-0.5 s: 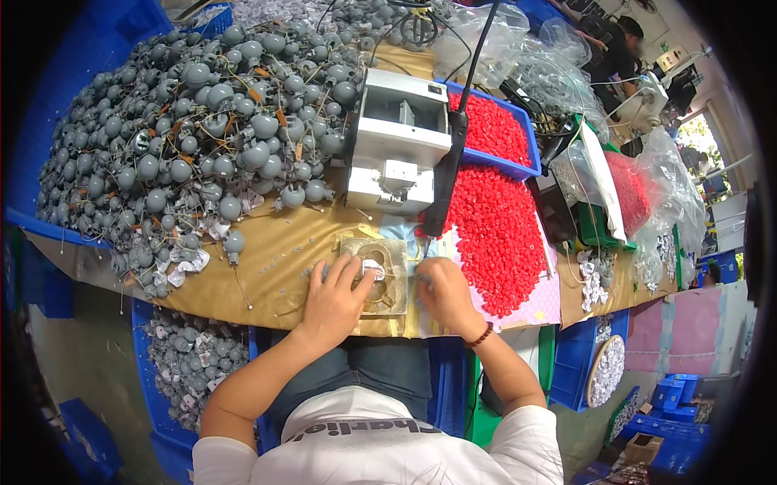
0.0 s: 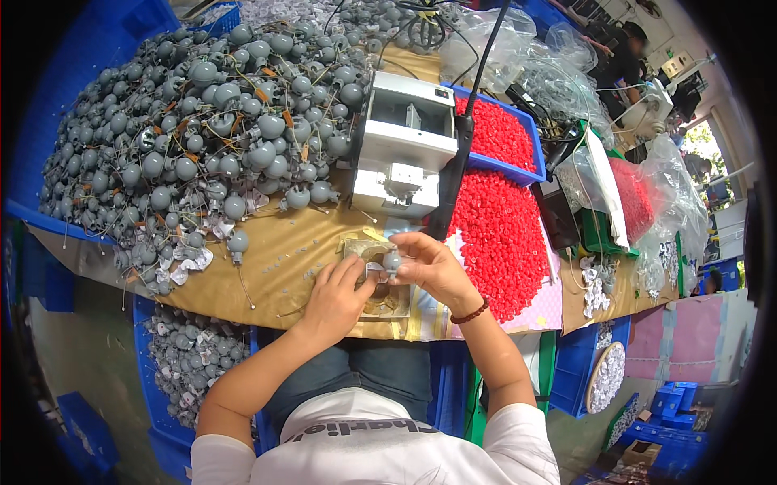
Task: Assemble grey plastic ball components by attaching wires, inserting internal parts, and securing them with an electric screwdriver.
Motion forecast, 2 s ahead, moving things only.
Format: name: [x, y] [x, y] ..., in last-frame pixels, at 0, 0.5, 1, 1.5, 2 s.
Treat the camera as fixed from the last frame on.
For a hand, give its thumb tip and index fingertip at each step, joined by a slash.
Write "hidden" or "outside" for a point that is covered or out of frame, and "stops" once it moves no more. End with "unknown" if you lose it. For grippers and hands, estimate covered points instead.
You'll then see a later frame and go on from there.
grey plastic ball with wire: [392, 259] [378, 270] [382, 266] [380, 274] [381, 273]
black electric screwdriver: [453, 173] [453, 173] [453, 173] [474, 161] [452, 104]
left hand: [359, 295]/[371, 277] [358, 294]/[370, 277] [374, 288]/[381, 257] [371, 280]/[377, 257] [373, 281]/[376, 259]
right hand: [398, 270]/[391, 246] [382, 276]/[376, 258] [380, 274]/[376, 238] [451, 172]/[485, 151] [406, 106]/[429, 83]

